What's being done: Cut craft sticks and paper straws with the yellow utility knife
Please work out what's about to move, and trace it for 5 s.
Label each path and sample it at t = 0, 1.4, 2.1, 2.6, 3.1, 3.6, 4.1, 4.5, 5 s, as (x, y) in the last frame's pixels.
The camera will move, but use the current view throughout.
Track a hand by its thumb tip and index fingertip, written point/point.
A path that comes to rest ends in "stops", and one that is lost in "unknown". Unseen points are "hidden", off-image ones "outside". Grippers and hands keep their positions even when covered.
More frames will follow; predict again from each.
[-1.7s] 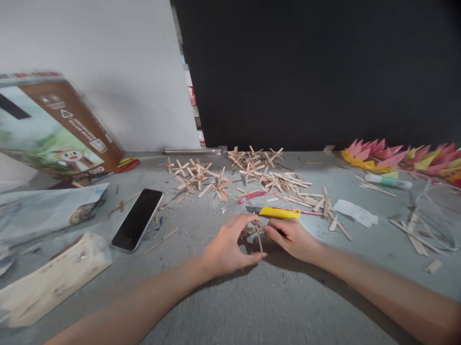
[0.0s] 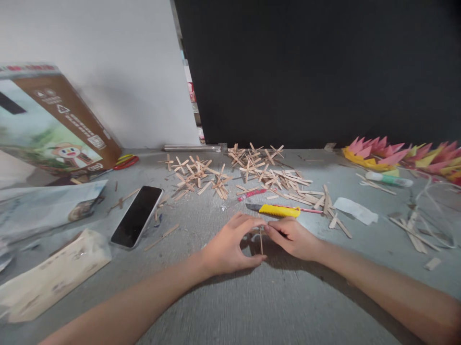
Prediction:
wooden craft stick cross: (261, 237) (260, 237) (260, 237) (260, 237) (260, 232) (264, 222) (261, 218) (258, 221) (257, 223)
notched wooden craft stick: (261, 228) (262, 229) (262, 229) (262, 228) (265, 228) (260, 220) (256, 216) (252, 222) (252, 225)
left hand: (264, 259)/(268, 228) (263, 257)/(271, 229) (263, 258)/(269, 229) (264, 259)/(268, 230) (263, 251)/(265, 224) (251, 233)/(266, 213) (247, 222)/(253, 210) (255, 226)/(257, 212) (255, 227)/(258, 216)
right hand: (265, 229)/(274, 244) (265, 228)/(275, 242) (265, 228)/(276, 242) (265, 229)/(276, 243) (278, 212)/(276, 228) (268, 218)/(268, 226) (267, 218)/(266, 222) (265, 224)/(263, 228) (264, 225)/(258, 222)

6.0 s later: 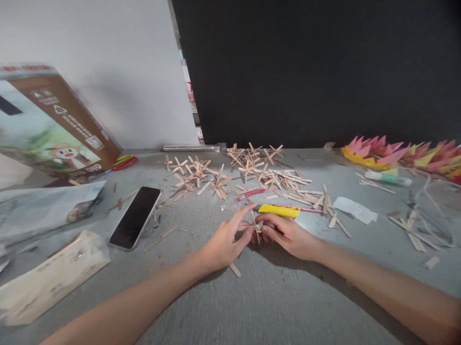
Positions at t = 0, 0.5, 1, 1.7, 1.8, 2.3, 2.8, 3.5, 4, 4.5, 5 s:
wooden craft stick cross: (256, 227) (256, 228) (258, 226) (258, 227) (258, 227) (258, 228) (259, 227) (258, 226) (255, 224) (243, 209) (239, 213)
notched wooden craft stick: (253, 226) (252, 227) (254, 226) (254, 234) (253, 235) (254, 234) (253, 234) (253, 233) (260, 241) (261, 231) (254, 220)
flat wooden craft stick: (233, 266) (233, 266) (233, 266) (233, 266) (233, 266) (233, 266) (233, 266) (233, 266) (233, 266) (233, 266) (232, 249)
left hand: (253, 229)/(256, 206) (254, 229)/(255, 206) (252, 226)/(252, 203) (258, 229)/(254, 228) (257, 230)/(254, 228) (257, 229)/(254, 229) (257, 229)/(254, 230) (256, 227)/(253, 227) (254, 225)/(251, 224) (242, 213)/(239, 213) (239, 214)/(235, 209)
right hand: (263, 227)/(256, 226) (262, 228)/(256, 228) (264, 225)/(263, 228) (270, 234)/(260, 229) (269, 245)/(260, 230) (267, 247)/(261, 232) (272, 248)/(262, 234) (265, 246)/(251, 229) (264, 243)/(256, 246) (265, 234)/(262, 239) (265, 223)/(262, 225)

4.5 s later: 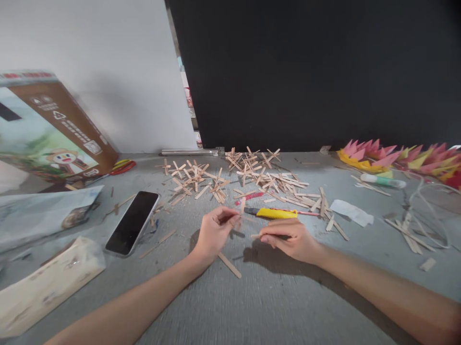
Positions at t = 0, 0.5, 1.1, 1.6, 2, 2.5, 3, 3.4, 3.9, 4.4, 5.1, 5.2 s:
yellow utility knife: (272, 213) (272, 213) (272, 213) (271, 214) (270, 210) (271, 221) (264, 223) (262, 224) stops
notched wooden craft stick: (259, 235) (252, 224) (262, 224) (236, 207) (226, 207) (230, 207) (230, 208) (231, 210) stops
flat wooden craft stick: (230, 265) (230, 254) (232, 255) stops
left hand: (240, 217)/(237, 217) (237, 218)/(233, 213) (253, 243)/(258, 233) (240, 219)/(237, 217) (236, 215)/(229, 214) (236, 215)/(232, 206) (239, 221)/(233, 211) (239, 220)/(233, 204) stops
right hand: (263, 238)/(260, 243) (263, 227)/(260, 229) (263, 227)/(260, 232) (265, 218)/(263, 205) (267, 217)/(264, 207) (266, 226)/(257, 214) (267, 229)/(253, 215) stops

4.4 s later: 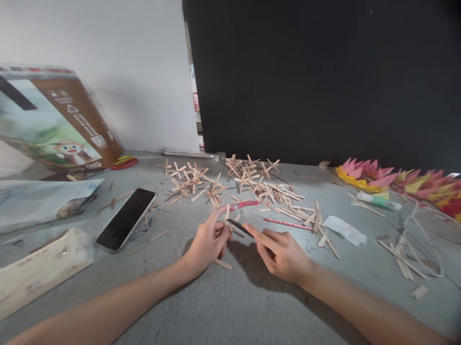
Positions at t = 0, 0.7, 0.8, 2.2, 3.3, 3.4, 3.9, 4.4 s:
left hand: (232, 226)/(230, 210) (231, 226)/(230, 210) (232, 226)/(230, 209) (228, 221)/(222, 204) (228, 223)/(221, 202) (228, 225)/(217, 200) (229, 223)/(219, 202) (230, 219)/(224, 211)
right hand: (260, 242)/(246, 224) (259, 244)/(244, 227) (260, 241)/(245, 226) (264, 239)/(253, 219) (260, 244)/(248, 224) stops

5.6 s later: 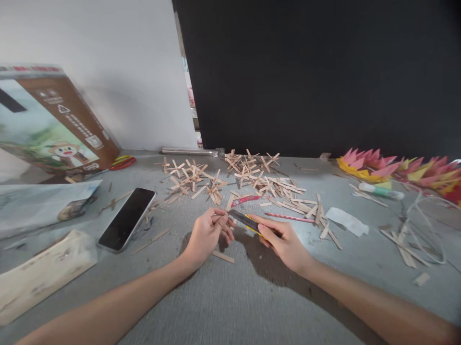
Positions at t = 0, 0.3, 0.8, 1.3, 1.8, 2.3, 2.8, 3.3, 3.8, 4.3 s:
notched wooden craft stick: (228, 208) (227, 206) (225, 208) (226, 208) (228, 208) (228, 210) (228, 209) (227, 209) (215, 211) (217, 208)
left hand: (230, 214)/(225, 219) (230, 214)/(225, 215) (223, 209)/(224, 216) (224, 211)/(223, 215) (224, 212)/(224, 217) (226, 213)/(226, 217) (226, 213)/(225, 216) (227, 212)/(225, 216) (222, 212)/(218, 210) (225, 215)/(221, 212)

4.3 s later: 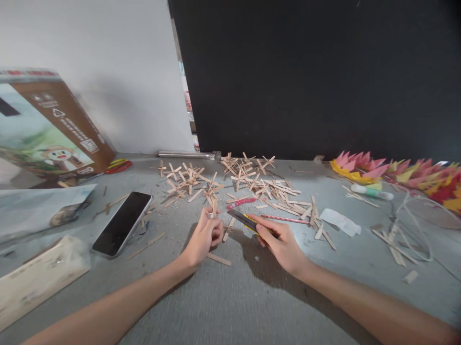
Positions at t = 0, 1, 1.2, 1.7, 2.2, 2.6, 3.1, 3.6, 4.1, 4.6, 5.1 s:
notched wooden craft stick: (214, 211) (221, 211) (216, 211) (216, 211) (217, 209) (218, 210) (223, 210) stops
left hand: (221, 217)/(217, 215) (226, 216)/(223, 217) (226, 215)/(225, 212) (222, 215)/(227, 210) (218, 213)/(225, 211) (221, 216)/(225, 208) (225, 216)/(225, 212) (226, 217)/(230, 210) stops
right hand: (258, 224)/(247, 216) (263, 226)/(251, 215) (262, 235)/(249, 220) (257, 238)/(242, 224) (257, 238)/(243, 224) (254, 235)/(242, 220) (252, 236)/(241, 223) stops

